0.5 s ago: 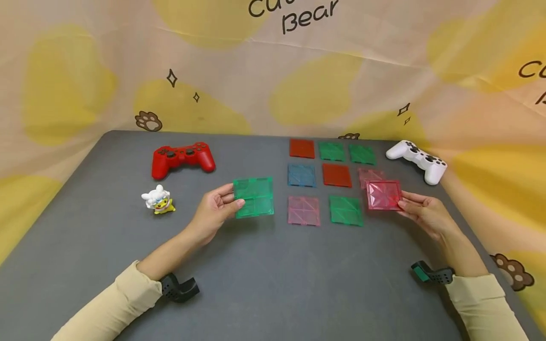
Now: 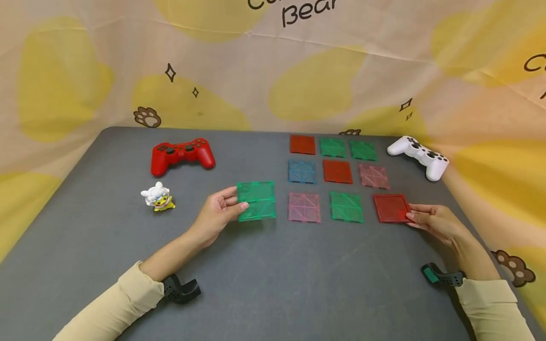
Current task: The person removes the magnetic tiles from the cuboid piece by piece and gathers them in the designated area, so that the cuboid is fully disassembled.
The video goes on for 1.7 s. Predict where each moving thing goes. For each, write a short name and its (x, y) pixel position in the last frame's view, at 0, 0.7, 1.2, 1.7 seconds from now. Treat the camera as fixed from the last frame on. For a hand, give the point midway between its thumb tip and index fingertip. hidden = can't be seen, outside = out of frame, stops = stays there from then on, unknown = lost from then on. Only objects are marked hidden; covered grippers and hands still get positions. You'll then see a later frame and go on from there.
green square magnetic tile: (257, 201) (288, 231) (308, 245) hidden
left hand: (245, 198) (277, 224) (292, 239) unknown

